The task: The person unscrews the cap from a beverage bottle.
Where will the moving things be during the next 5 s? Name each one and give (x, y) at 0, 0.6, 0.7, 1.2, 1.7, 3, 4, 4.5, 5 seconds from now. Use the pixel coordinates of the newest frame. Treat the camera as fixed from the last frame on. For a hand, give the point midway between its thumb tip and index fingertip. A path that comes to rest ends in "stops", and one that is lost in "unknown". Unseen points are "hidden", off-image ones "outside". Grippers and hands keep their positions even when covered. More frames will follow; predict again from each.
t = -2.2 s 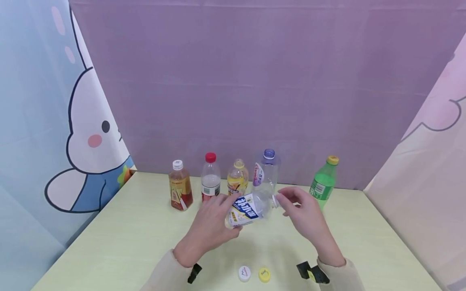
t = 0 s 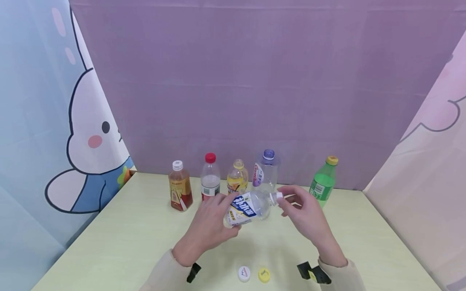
clear bottle with blue and white label: (243, 209) (239, 203) (237, 202) (229, 195) (221, 191) (217, 189) (220, 190) (224, 193) (229, 196)
white cap with square print: (279, 197) (281, 196) (280, 197) (267, 206) (255, 213) (231, 254) (226, 265) stops
left hand: (238, 211) (234, 206) (233, 205) (226, 198) (222, 193) (216, 189) (219, 191) (224, 193) (229, 198)
right hand: (277, 195) (279, 195) (278, 196) (266, 206) (254, 215) (228, 257) (227, 255) (237, 218) (246, 197)

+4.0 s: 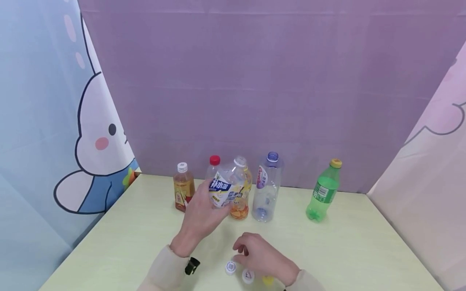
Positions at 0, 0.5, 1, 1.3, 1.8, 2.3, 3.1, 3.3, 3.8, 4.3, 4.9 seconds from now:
clear bottle with blue and white label: (224, 192) (229, 194) (234, 198) (240, 200) (248, 205) (261, 208) (285, 209) (286, 209) (295, 209) (299, 205) (298, 200)
clear bottle with red and white label: (213, 175) (213, 175) (213, 175) (213, 175) (213, 175) (213, 175) (213, 175) (213, 175) (221, 186) stops
left hand: (224, 192) (229, 195) (234, 200) (238, 204) (245, 209) (245, 205) (215, 178) (213, 177) (213, 176) (213, 180) (214, 184)
right hand: (231, 257) (242, 219) (251, 199) (251, 195) (251, 197) (264, 197) (284, 200) (285, 200) (292, 197) (296, 191) (295, 188)

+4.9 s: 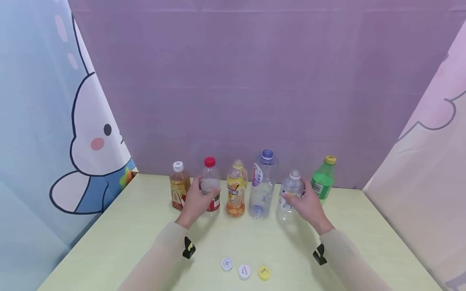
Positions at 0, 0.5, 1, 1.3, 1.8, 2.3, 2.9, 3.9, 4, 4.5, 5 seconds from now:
clear bottle with red and white label: (210, 188) (210, 191) (211, 193) (212, 194) (219, 197) (228, 203) (232, 209) (229, 208) stops
red cap: (210, 162) (208, 165) (211, 167) (216, 168) (228, 168) (247, 176) (261, 189) (270, 199) stops
left hand: (210, 183) (208, 187) (209, 188) (211, 189) (221, 191) (234, 198) (240, 205) (241, 209) stops
right hand: (290, 185) (289, 184) (295, 184) (294, 182) (280, 184) (268, 184) (263, 192) (267, 198) stops

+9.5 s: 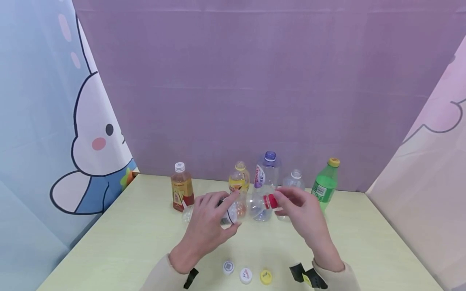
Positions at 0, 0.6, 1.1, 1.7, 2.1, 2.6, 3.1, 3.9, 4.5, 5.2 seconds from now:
clear bottle with red and white label: (229, 210) (229, 210) (229, 211) (228, 210) (228, 210) (228, 210) (228, 209) (223, 204) (218, 199) (213, 195)
red cap: (272, 201) (271, 201) (274, 205) (272, 202) (275, 205) (273, 202) (273, 200) (274, 196) (272, 213) (269, 241)
right hand: (273, 194) (269, 201) (269, 199) (269, 202) (271, 200) (269, 201) (270, 200) (270, 197) (268, 214) (264, 244)

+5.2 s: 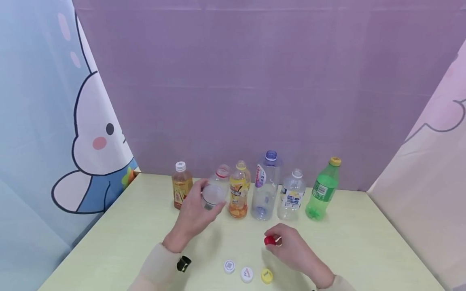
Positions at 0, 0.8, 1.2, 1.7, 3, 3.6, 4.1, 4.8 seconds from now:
clear bottle with red and white label: (213, 195) (212, 191) (212, 190) (212, 188) (212, 187) stops
red cap: (270, 240) (266, 254) (265, 254) (265, 255) (265, 260) stops
left hand: (215, 192) (213, 187) (211, 187) (211, 185) (211, 181) (212, 183) stops
right hand: (264, 243) (258, 258) (257, 259) (258, 262) (285, 226) (319, 194) (335, 178) (329, 174)

